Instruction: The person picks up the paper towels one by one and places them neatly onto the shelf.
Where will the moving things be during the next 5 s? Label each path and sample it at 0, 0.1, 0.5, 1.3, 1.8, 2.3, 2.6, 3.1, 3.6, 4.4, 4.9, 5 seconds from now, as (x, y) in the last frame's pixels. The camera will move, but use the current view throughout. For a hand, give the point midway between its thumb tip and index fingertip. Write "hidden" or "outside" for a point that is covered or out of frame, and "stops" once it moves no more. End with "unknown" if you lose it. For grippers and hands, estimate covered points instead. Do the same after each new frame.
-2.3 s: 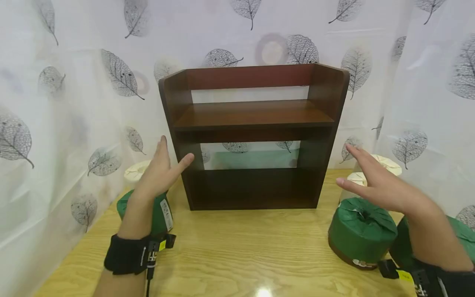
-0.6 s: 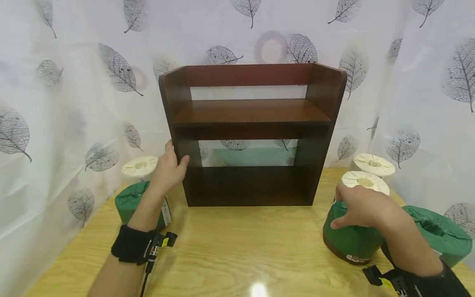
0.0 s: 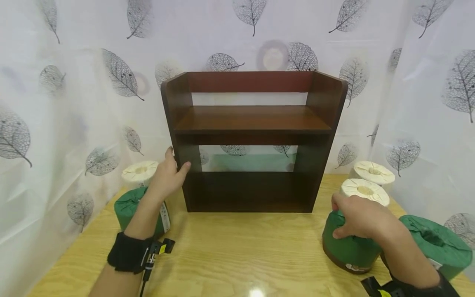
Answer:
green wrapped paper roll: (353, 239) (352, 239) (352, 239) (350, 237) (338, 229) (337, 230) (323, 229) (314, 226) (307, 223) (295, 210) (286, 200) (286, 200)
right hand: (335, 227) (335, 226) (335, 228) (337, 227) (339, 228) (339, 228) (333, 230) (320, 220) (313, 215) (301, 204) (292, 195) (290, 194)

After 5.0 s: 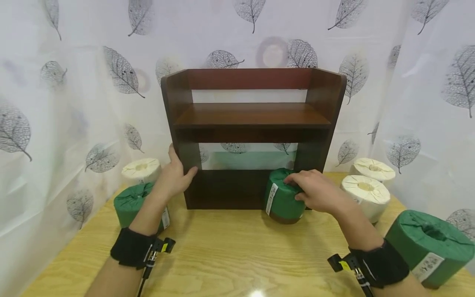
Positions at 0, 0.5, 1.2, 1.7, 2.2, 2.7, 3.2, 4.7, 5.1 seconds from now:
green wrapped paper roll: (286, 196) (291, 188) (289, 184) (290, 183) (289, 184) (290, 184) (289, 181) (297, 189) (297, 189)
right hand: (290, 190) (294, 184) (293, 179) (282, 181) (280, 182) (284, 179) (290, 177) (315, 156) (322, 162)

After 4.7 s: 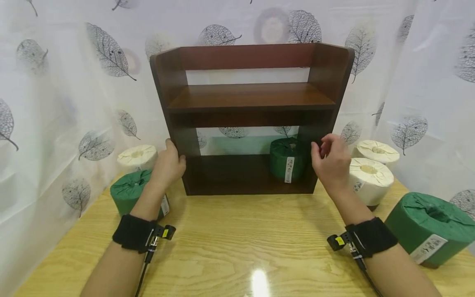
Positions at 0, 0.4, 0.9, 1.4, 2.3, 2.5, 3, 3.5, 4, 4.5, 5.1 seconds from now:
green wrapped paper roll: (430, 229) (430, 229) (430, 229) (430, 229) (430, 229) (427, 227) (420, 224) (413, 221) (399, 217) (374, 220) (343, 233)
dark wooden shelf: (251, 120) (251, 120) (254, 125) (257, 130) stops
left hand: (173, 147) (174, 148) (175, 160) (172, 164) (173, 166) stops
right hand: (318, 142) (324, 148) (332, 157) (339, 166) (414, 190) unknown

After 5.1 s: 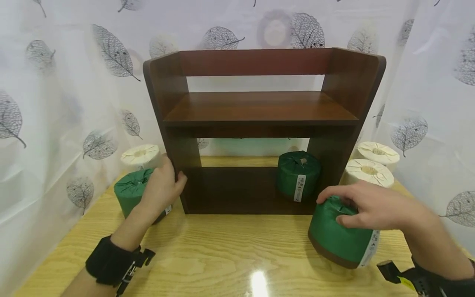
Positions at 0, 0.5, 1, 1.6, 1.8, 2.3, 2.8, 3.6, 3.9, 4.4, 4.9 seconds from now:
green wrapped paper roll: (344, 231) (325, 230) (306, 218) (281, 208) (270, 202) (259, 190) (257, 185) (257, 185) (255, 182) (256, 175) (257, 175)
right hand: (328, 212) (310, 212) (294, 200) (269, 191) (256, 187) (244, 180) (238, 176) (256, 186) (253, 181) (253, 174) (254, 173)

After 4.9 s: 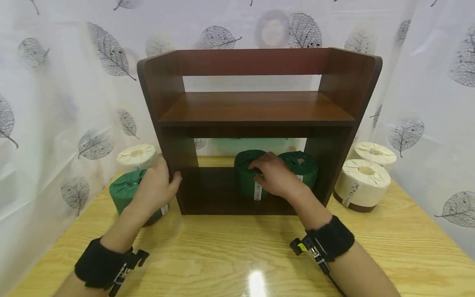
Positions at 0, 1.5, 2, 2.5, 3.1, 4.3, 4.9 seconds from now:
left hand: (172, 166) (151, 182) (155, 184) (156, 184) (154, 186) (160, 185) (159, 187)

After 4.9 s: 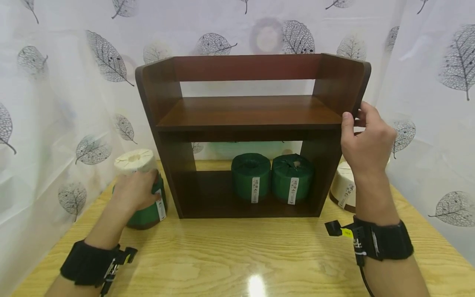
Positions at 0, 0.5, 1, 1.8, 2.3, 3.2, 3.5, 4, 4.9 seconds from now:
green wrapped paper roll: (140, 201) (144, 211) (144, 221) (158, 233) (182, 230) (200, 221) (197, 215) (198, 213) (203, 196)
left hand: (157, 190) (157, 199) (159, 210) (173, 221) (189, 219) (196, 219) (195, 217) (198, 212) (201, 204)

